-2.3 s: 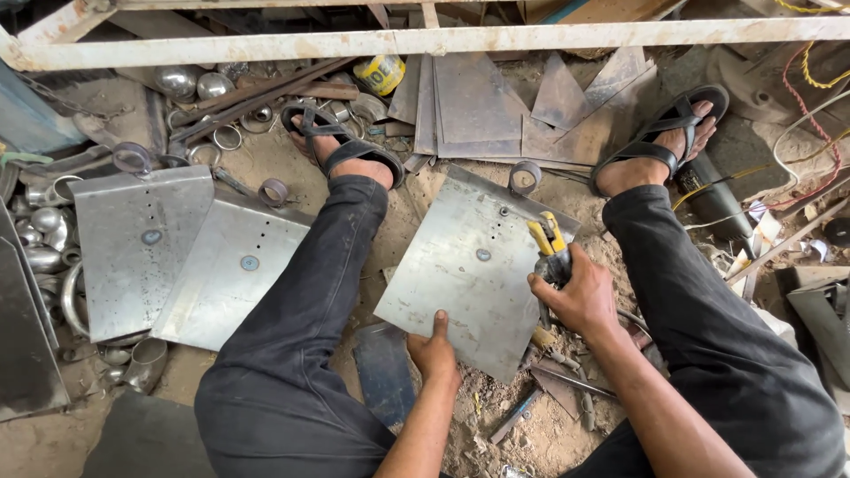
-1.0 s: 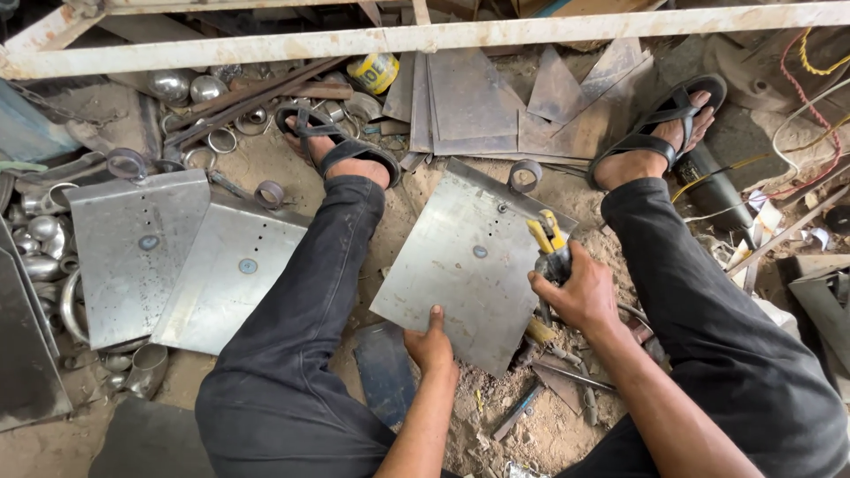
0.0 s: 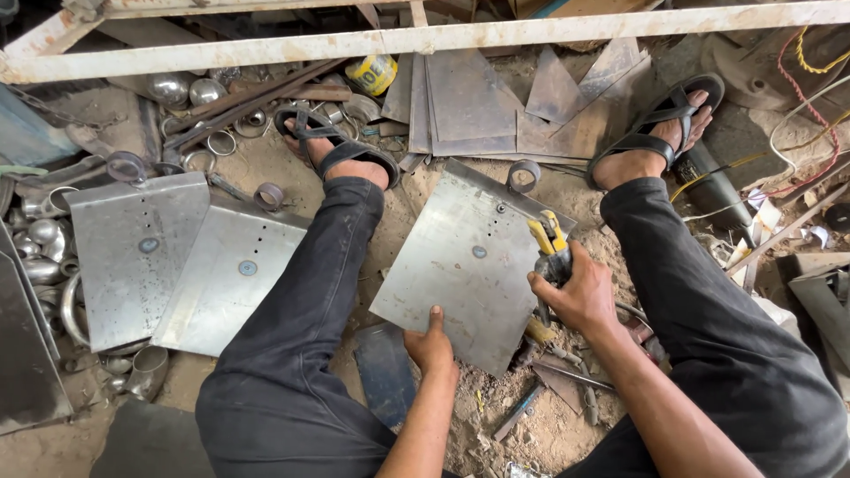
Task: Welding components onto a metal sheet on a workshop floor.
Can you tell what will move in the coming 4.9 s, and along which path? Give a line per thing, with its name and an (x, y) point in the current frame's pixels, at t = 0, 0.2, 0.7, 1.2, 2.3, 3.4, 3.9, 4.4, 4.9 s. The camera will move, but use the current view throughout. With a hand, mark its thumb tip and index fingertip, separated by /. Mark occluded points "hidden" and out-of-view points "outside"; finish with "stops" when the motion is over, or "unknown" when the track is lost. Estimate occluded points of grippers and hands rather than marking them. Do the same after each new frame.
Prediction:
steel sheet with ring and bent edge: (467, 263) (469, 264) (465, 263) (465, 258) (461, 255) (462, 247) (439, 247) (378, 224) (265, 230)
yellow and black welding electrode holder: (552, 248) (554, 249) (558, 245) (558, 243) (603, 225) (610, 222) (621, 217) stops
left hand: (437, 309)/(421, 306) (437, 310)/(424, 310) (433, 307)/(418, 304) (429, 297)/(414, 295) (408, 275)/(408, 277) (407, 267)/(397, 267) (374, 265)/(387, 265) (305, 260)/(323, 250) (192, 278)/(216, 253)
right hand: (532, 277)/(558, 266) (533, 276)/(557, 265) (536, 273)/(561, 259) (537, 269)/(560, 260) (572, 250)/(597, 234) (578, 246)/(602, 232) (585, 243)/(608, 232) stops

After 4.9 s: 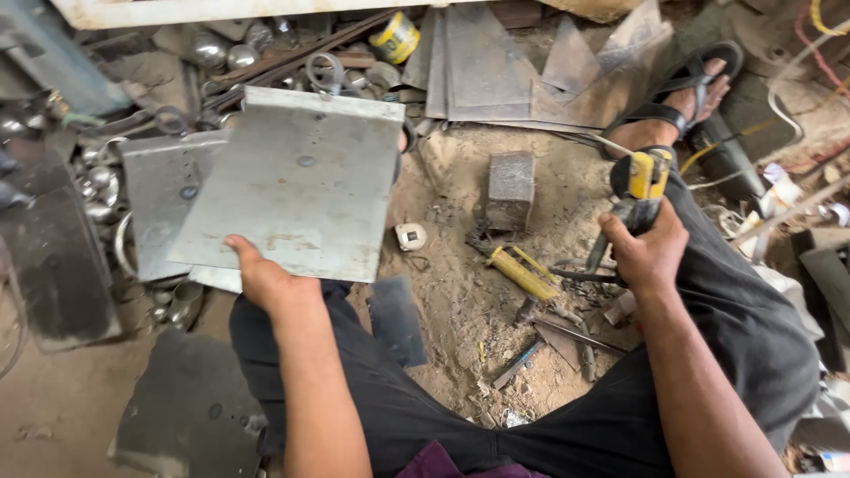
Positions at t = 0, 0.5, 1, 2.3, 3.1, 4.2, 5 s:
steel sheet with ring and bent edge: (292, 183) (59, 352) (127, 473) (177, 469) stops
yellow and black welding electrode holder: (644, 190) (640, 185) (622, 191) (619, 190) (584, 214) (523, 268) (490, 299)
yellow-handled ground clamp: (517, 268) (517, 268) (517, 268) (517, 268) (389, 238) (484, 292) (479, 283)
left hand: (228, 236)/(250, 216) (158, 273)/(166, 254) (251, 160)/(238, 149) (375, 88)/(378, 75) (305, 112)/(296, 101) (482, 269)/(479, 267) (505, 315)/(508, 318)
right hand: (607, 212)/(629, 208) (604, 208)/(620, 204) (589, 216)/(611, 209) (588, 216)/(608, 209) (558, 247)/(589, 235) (522, 302)/(541, 284) (499, 327)/(510, 288)

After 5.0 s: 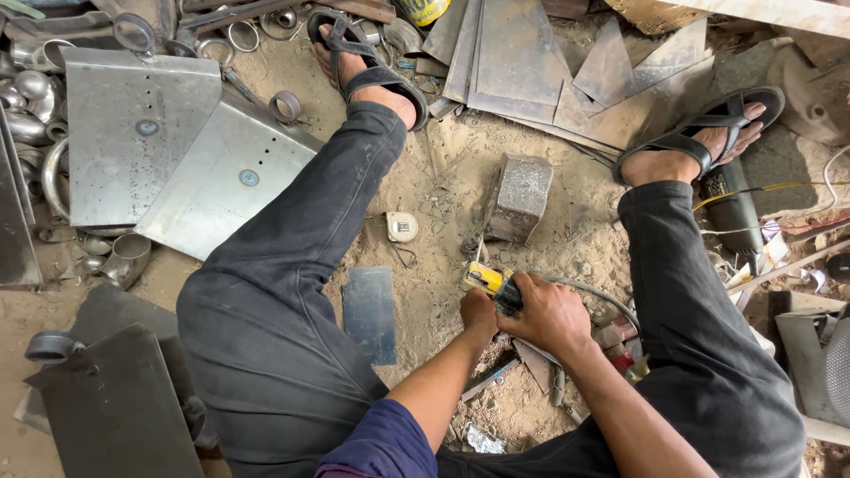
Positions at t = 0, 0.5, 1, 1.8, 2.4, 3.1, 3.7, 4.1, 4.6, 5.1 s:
left hand: (487, 296)/(489, 299) (481, 290)/(495, 294) (505, 301)/(496, 301) (505, 312)/(491, 306) (487, 292)/(496, 303) (494, 298)/(495, 303) (500, 297)/(497, 301) (501, 300)/(495, 302) (490, 294)/(495, 301) (509, 304)/(500, 308)

